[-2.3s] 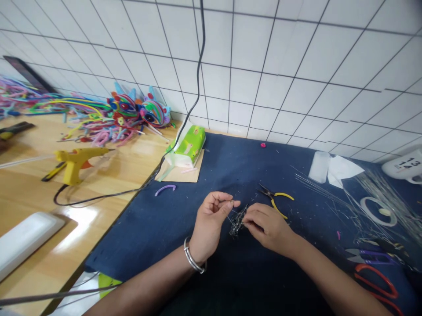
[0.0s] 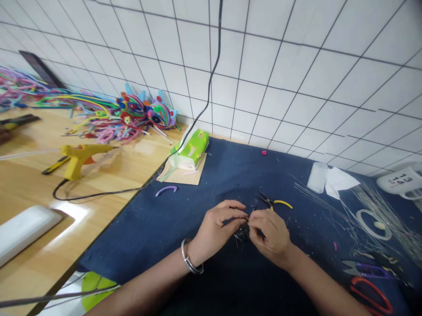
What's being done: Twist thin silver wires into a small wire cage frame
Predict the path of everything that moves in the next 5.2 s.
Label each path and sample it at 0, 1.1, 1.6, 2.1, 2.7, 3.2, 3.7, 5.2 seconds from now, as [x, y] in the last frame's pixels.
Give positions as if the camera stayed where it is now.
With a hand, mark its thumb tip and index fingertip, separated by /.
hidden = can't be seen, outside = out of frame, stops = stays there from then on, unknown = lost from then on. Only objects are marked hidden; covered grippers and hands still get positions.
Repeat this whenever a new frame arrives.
left hand: [242, 219]/[250, 218] [243, 219]/[243, 222] [243, 220]/[243, 224] [241, 225]/[240, 230] [237, 226]/[237, 232] [238, 228]/[237, 233] [234, 226]/[232, 232] [242, 230]/[246, 234]
right hand: [255, 225]/[251, 228] [251, 221]/[255, 224] [252, 223]/[257, 229] [248, 227]/[249, 230] [246, 230]/[241, 232] [248, 231]/[244, 234] [260, 230]/[256, 234] [255, 237]/[254, 241]

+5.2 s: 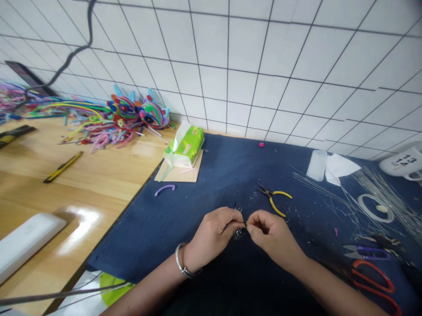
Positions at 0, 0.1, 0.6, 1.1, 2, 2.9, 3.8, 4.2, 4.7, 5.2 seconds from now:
small silver wire cage frame: [239, 230] [239, 231] [251, 224] [252, 209] [260, 186] [260, 192] [261, 197] [259, 201] stops
left hand: [239, 222]/[243, 226] [241, 221]/[244, 226] [248, 216]/[259, 217] [243, 216]/[251, 224] [264, 184]/[259, 183] [261, 179]/[259, 178] [262, 182]/[259, 181] [259, 183]/[259, 185] [262, 181]/[260, 183] [263, 184]/[262, 186]
right hand: [252, 228]/[251, 232] [253, 227]/[252, 231] [260, 221]/[259, 226] [261, 222]/[256, 217] [270, 190]/[267, 193] [270, 184]/[264, 178] [271, 186]/[265, 184] [269, 187]/[266, 189] [269, 185]/[264, 184] [269, 188]/[267, 190]

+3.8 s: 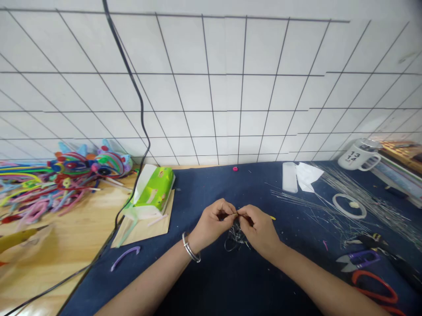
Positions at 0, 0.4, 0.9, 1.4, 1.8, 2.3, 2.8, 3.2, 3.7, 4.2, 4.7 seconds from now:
small silver wire cage frame: [236, 235] [235, 241] [234, 242] [236, 244] [239, 223] [233, 218] [231, 228] [235, 230] [235, 231] [239, 233] [239, 242]
left hand: [234, 216]/[231, 217] [232, 218]/[231, 222] [233, 216]/[231, 220] [234, 219]/[234, 223] [231, 210]/[230, 215] [226, 210]/[223, 217] [230, 208]/[231, 215] [235, 219]/[237, 221] [233, 223]/[238, 227] [237, 229]/[235, 234] [239, 235]/[236, 243]
right hand: [245, 218]/[238, 218] [243, 220]/[240, 223] [241, 219]/[236, 218] [243, 222]/[241, 225] [248, 222]/[246, 224] [248, 221]/[246, 224] [250, 220]/[247, 223] [246, 226]/[244, 229] [243, 229]/[240, 234] [244, 227]/[237, 226] [243, 232]/[246, 239]

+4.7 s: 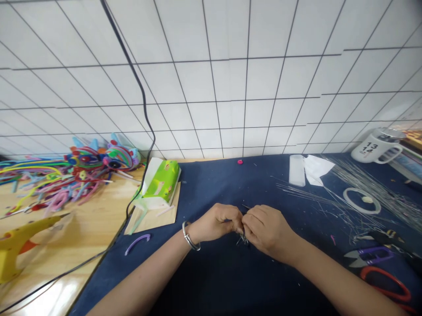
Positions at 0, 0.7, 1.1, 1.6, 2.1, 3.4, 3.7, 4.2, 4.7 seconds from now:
small silver wire cage frame: [243, 234] [241, 220] [236, 231] [235, 236] [233, 240] [235, 245] [235, 246] [241, 218] [243, 224]
left hand: [243, 228]/[240, 235] [240, 217]/[234, 215] [240, 215]/[235, 215] [237, 211]/[232, 213] [235, 212]/[230, 215] [242, 214]/[234, 216] [242, 216]/[235, 217] [236, 203]/[230, 206] [240, 214]/[242, 212]
right hand: [247, 224]/[250, 231] [251, 222]/[250, 228] [250, 219]/[249, 221] [244, 220]/[241, 210] [242, 223]/[238, 213] [248, 216]/[246, 221] [250, 217]/[248, 223] [252, 218]/[250, 222] [249, 211]/[247, 212]

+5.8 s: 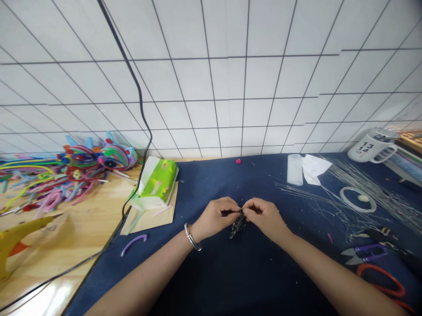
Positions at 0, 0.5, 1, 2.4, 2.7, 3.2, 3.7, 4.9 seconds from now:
small silver wire cage frame: [238, 225] [238, 226] [235, 218] [239, 227] [241, 222] [243, 230] [242, 224] [239, 234]
left hand: [239, 214]/[243, 214] [238, 211]/[242, 215] [234, 204]/[231, 211] [237, 216]/[242, 219] [235, 215]/[237, 223] [238, 223]/[238, 232] [242, 222]/[238, 226] [236, 214]/[232, 218]
right hand: [248, 211]/[244, 213] [248, 214]/[246, 217] [249, 218]/[246, 220] [247, 223]/[246, 227] [248, 217]/[244, 219] [248, 225]/[248, 231] [252, 219]/[251, 226] [245, 221]/[242, 210]

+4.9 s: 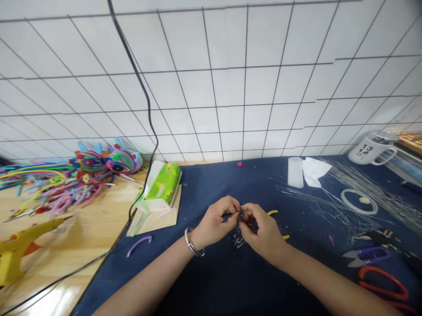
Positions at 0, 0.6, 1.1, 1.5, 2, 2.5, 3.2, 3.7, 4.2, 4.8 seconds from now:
small silver wire cage frame: [240, 234] [242, 240] [245, 241] [247, 241] [233, 212] [223, 206] [230, 217] [229, 218] [230, 220] [233, 213]
left hand: [237, 215]/[233, 219] [236, 214]/[233, 219] [238, 218]/[237, 221] [238, 217]/[237, 221] [223, 195]/[220, 200] [218, 189]/[214, 193] [230, 200]/[226, 203] [227, 199]/[231, 200] [231, 207]/[232, 208] [226, 205]/[230, 205]
right hand: [246, 222]/[243, 211] [247, 216]/[242, 215] [248, 215]/[243, 222] [249, 219]/[248, 223] [251, 217]/[247, 221] [248, 216]/[245, 221] [240, 222]/[237, 219] [242, 218]/[239, 218] [242, 218]/[240, 221] [247, 211]/[244, 211]

